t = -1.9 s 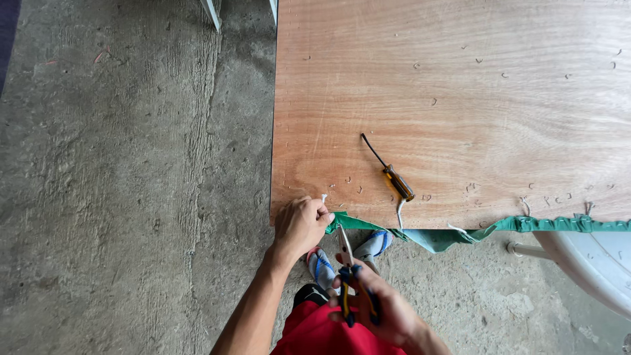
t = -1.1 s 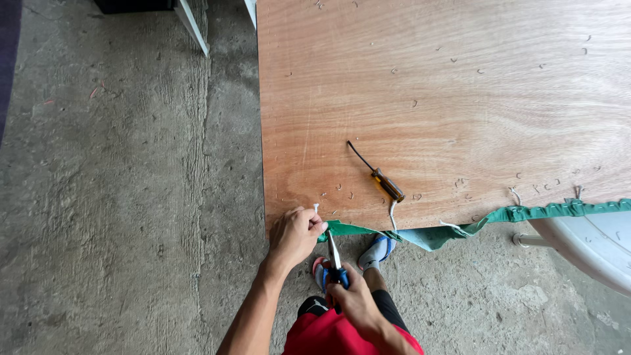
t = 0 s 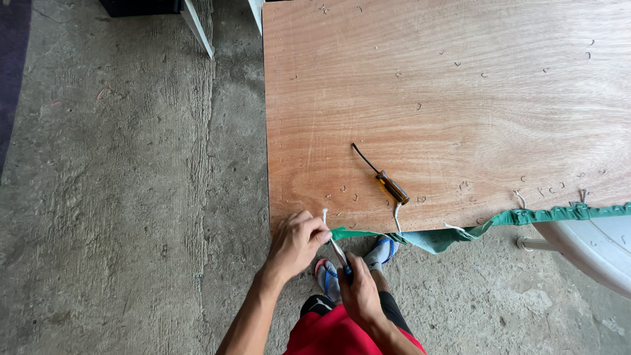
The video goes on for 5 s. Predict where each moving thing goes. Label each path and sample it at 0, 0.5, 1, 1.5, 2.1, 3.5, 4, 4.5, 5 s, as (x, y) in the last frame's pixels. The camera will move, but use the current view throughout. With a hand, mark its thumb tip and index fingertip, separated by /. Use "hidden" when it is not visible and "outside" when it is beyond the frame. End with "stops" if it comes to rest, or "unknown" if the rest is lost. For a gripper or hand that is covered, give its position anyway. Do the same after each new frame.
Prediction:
blue and yellow needle-nose pliers: (346, 267) (387, 293) (365, 270) (459, 209) (467, 171) stops
amber-handled bent screwdriver: (384, 178) (384, 178) (384, 178) (384, 178) (384, 178) (419, 240) (405, 231) (417, 234) (414, 228)
left hand: (329, 235)/(321, 235) (330, 261)/(325, 264) (332, 246)/(328, 241) (339, 276)/(336, 274) (336, 246)/(335, 246) (359, 218)/(364, 215) (358, 208)/(357, 204) (360, 211)/(360, 204) (367, 213)/(365, 210)
right hand: (340, 276)/(345, 260) (389, 319)/(373, 284) (367, 287)/(366, 268) (450, 229)/(466, 194) (400, 206)/(408, 176) (427, 266)/(422, 240) (410, 266)/(406, 237) (422, 265)/(417, 241) (410, 258)/(411, 229)

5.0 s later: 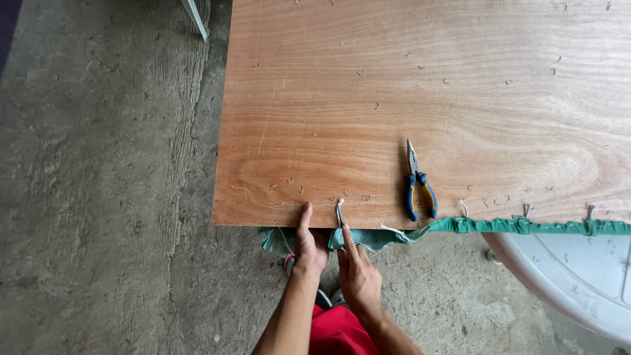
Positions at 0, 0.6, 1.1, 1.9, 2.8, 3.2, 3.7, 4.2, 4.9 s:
blue and yellow needle-nose pliers: (417, 179) (417, 179) (417, 179) (417, 179) (417, 179) (417, 179) (396, 193) (326, 241) (468, 200)
amber-handled bent screwdriver: (342, 223) (335, 226) (327, 226) (330, 218) (329, 261) (352, 167) stops
green pleated fabric trim with white cords: (337, 239) (337, 239) (337, 239) (337, 239) (337, 239) (340, 234) (339, 233) (350, 236) (398, 223)
left hand: (308, 205)/(315, 203) (301, 204)/(312, 197) (299, 200)/(312, 195) (304, 204)/(312, 198) (295, 205)/(309, 201) (326, 224)/(328, 229) (327, 224)/(325, 223) (325, 230)/(326, 225) (403, 254)/(399, 229)
right hand: (340, 253)/(345, 225) (344, 236)/(343, 216) (333, 254)/(334, 231) (331, 252)/(337, 223) (336, 266)/(342, 255) (363, 177)/(381, 151) (390, 207)/(392, 197) (319, 259)/(313, 240) (457, 212)/(465, 197)

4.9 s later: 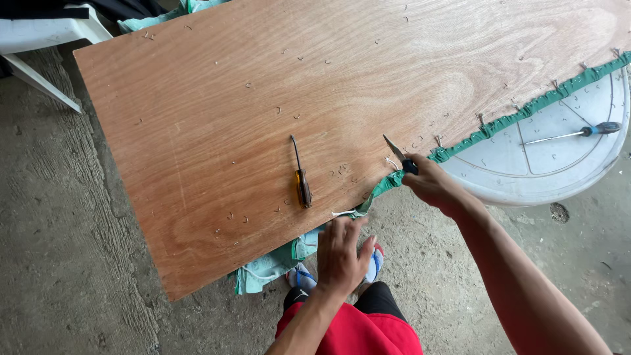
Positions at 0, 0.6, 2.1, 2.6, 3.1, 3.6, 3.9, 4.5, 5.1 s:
blue and yellow needle-nose pliers: (407, 164) (410, 118) (417, 99) stops
amber-handled bent screwdriver: (301, 177) (301, 177) (429, 200) (416, 180) (411, 180) (409, 179) (408, 180) (406, 188) (405, 195)
green pleated fabric trim with white cords: (360, 211) (391, 192) (407, 166) (410, 164) (403, 170) (404, 168) (404, 169) (401, 175) (404, 170)
left hand: (375, 239)/(362, 218) (376, 217)/(372, 214) (380, 174)/(371, 173) (380, 169)/(369, 162) (374, 173)/(367, 170) (377, 172)/(371, 167) (376, 174)/(370, 167) (371, 174)/(366, 170) (368, 176)/(360, 170)
right hand: (403, 179)/(404, 162) (403, 132)/(420, 94) (427, 202)/(417, 185) (433, 199)/(417, 180) (421, 196)/(409, 181) (420, 194)/(412, 183) (419, 191)/(410, 186) (410, 207)/(405, 186) (420, 217)/(410, 194)

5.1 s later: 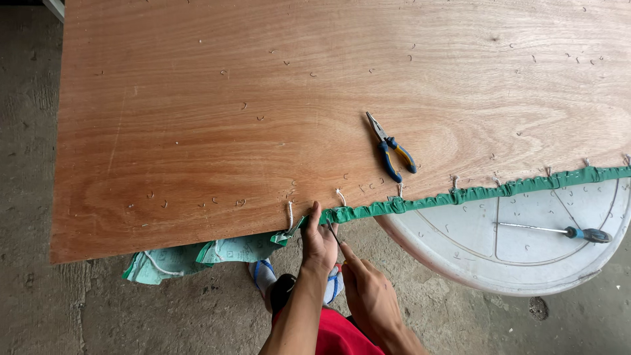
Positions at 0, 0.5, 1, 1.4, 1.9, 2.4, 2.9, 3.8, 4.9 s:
blue and yellow needle-nose pliers: (388, 145) (388, 145) (388, 145) (388, 145) (388, 145) (388, 145) (388, 145) (373, 257) (358, 256)
amber-handled bent screwdriver: (337, 240) (337, 229) (354, 225) (356, 229) (349, 221) (346, 241) (366, 172) (355, 161) (332, 140)
green pleated fabric trim with white cords: (339, 214) (336, 213) (339, 210) (344, 214) (337, 214) (343, 216) (355, 215) (355, 215) (353, 221)
left hand: (316, 208)/(317, 198) (315, 207)/(315, 197) (317, 204)/(317, 198) (316, 207)/(316, 197) (315, 206)/(314, 198) (315, 210)/(314, 203) (318, 224)/(332, 238) (362, 178)/(343, 155) (330, 225)/(324, 223)
right hand: (345, 268)/(345, 240) (346, 251)/(343, 231) (354, 251)/(357, 226) (361, 251)/(358, 233) (355, 228)/(353, 225) (346, 255)/(353, 229) (361, 185)/(369, 161) (375, 278)/(359, 251) (352, 271)/(351, 253)

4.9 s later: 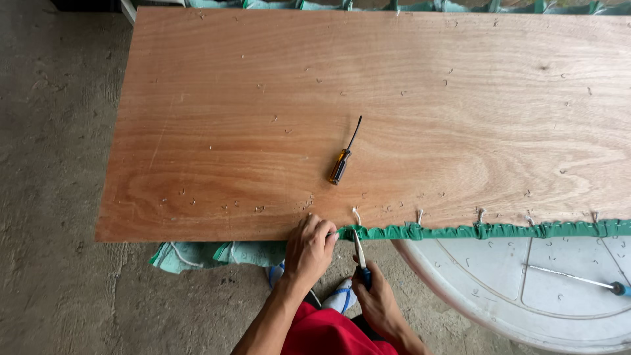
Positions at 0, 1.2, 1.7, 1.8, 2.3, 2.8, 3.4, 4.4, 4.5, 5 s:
blue and yellow needle-nose pliers: (363, 269) (367, 305) (406, 219) (410, 193) (421, 172) stops
amber-handled bent screwdriver: (345, 156) (345, 156) (345, 156) (345, 156) (342, 149) (375, 253) (372, 240) (370, 232) stops
green pleated fabric trim with white cords: (353, 233) (359, 235) (359, 227) (356, 227) (347, 226) (350, 223) (355, 219) stops
left hand: (337, 233)/(332, 231) (333, 263)/(332, 259) (352, 235)/(347, 231) (341, 239)/(335, 237) (340, 244)/(331, 235) (344, 239)/(340, 226) (329, 212)/(335, 227) (332, 204)/(322, 205) (331, 203)/(322, 206) (336, 200)/(326, 206)
right hand: (357, 283)/(358, 265) (360, 317)/(357, 291) (396, 235)/(410, 207) (399, 210)/(413, 181) (316, 163)/(331, 153) (377, 267)/(379, 243) (379, 260)/(375, 238) (373, 260)/(369, 235) (375, 259)/(370, 236) (380, 257)/(373, 237)

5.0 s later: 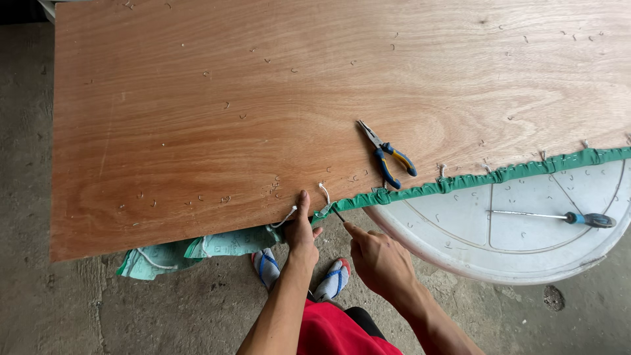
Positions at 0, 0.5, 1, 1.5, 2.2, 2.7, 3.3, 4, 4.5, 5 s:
blue and yellow needle-nose pliers: (384, 152) (384, 152) (384, 152) (384, 152) (384, 152) (380, 153) (401, 158) stops
amber-handled bent screwdriver: (343, 221) (338, 218) (331, 215) (338, 228) (352, 158) (305, 156) (311, 175) (362, 231) (366, 223) (370, 219)
green pleated fabric trim with white cords: (326, 210) (325, 208) (322, 204) (325, 215) (340, 218) (325, 216) (330, 234) (333, 213) (341, 215) (354, 210)
left hand: (304, 193)/(296, 201) (301, 193)/(293, 201) (299, 192)/(301, 194) (301, 211)/(302, 208) (338, 234)/(337, 227) (320, 222)/(316, 217) (327, 238)/(323, 230) (334, 233)/(330, 231) (322, 205)/(326, 212) (340, 199)/(338, 195)
right hand: (355, 243)/(346, 224) (350, 238)/(341, 221) (334, 240)/(333, 220) (336, 233)/(339, 228) (351, 168)/(357, 145) (372, 169)/(382, 143) (297, 190)/(304, 181) (369, 254)/(363, 230) (376, 242)/(369, 227) (371, 250)/(374, 224)

